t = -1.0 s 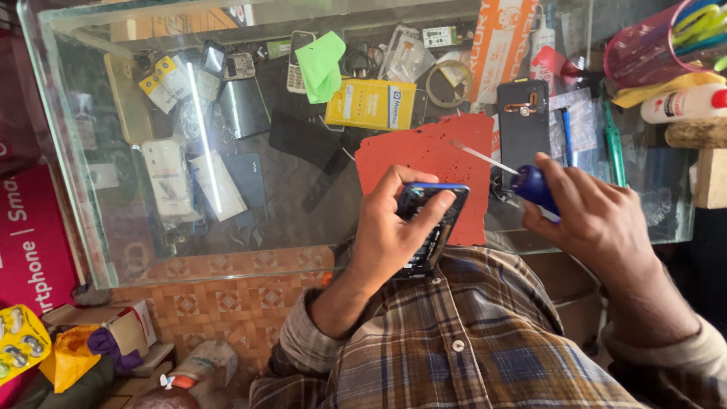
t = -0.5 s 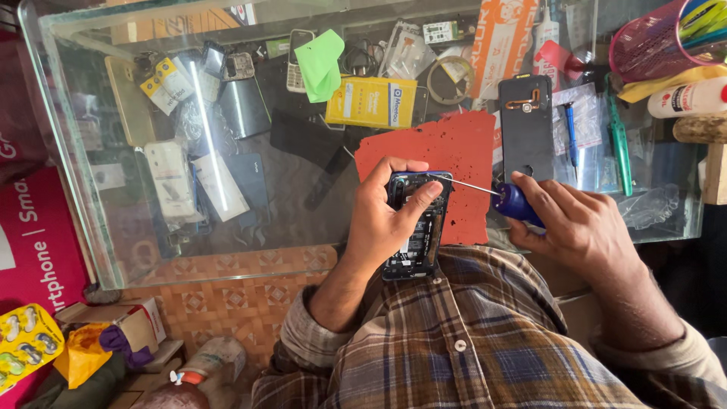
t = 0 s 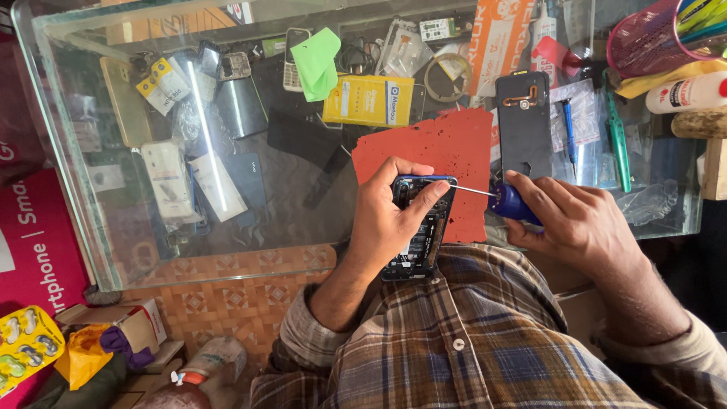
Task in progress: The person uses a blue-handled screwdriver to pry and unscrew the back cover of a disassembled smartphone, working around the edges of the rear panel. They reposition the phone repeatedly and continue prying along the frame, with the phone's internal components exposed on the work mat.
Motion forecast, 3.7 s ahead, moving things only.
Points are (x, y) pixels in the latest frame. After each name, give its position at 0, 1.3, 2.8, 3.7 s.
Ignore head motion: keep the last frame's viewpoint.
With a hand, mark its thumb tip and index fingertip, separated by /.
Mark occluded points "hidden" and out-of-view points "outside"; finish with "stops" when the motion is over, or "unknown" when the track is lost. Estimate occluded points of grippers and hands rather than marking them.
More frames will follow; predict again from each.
blue smartphone with exposed internals: (418, 227) (391, 185) (406, 191) (406, 191)
blue-handled screwdriver: (505, 200) (464, 195) (523, 223) (499, 242)
left hand: (444, 185)/(427, 175) (451, 172)/(451, 141) (472, 258)/(484, 239) (460, 271)/(480, 251)
right hand: (512, 219)/(514, 170) (456, 226)/(478, 177) (525, 226)/(528, 220) (499, 254)/(508, 236)

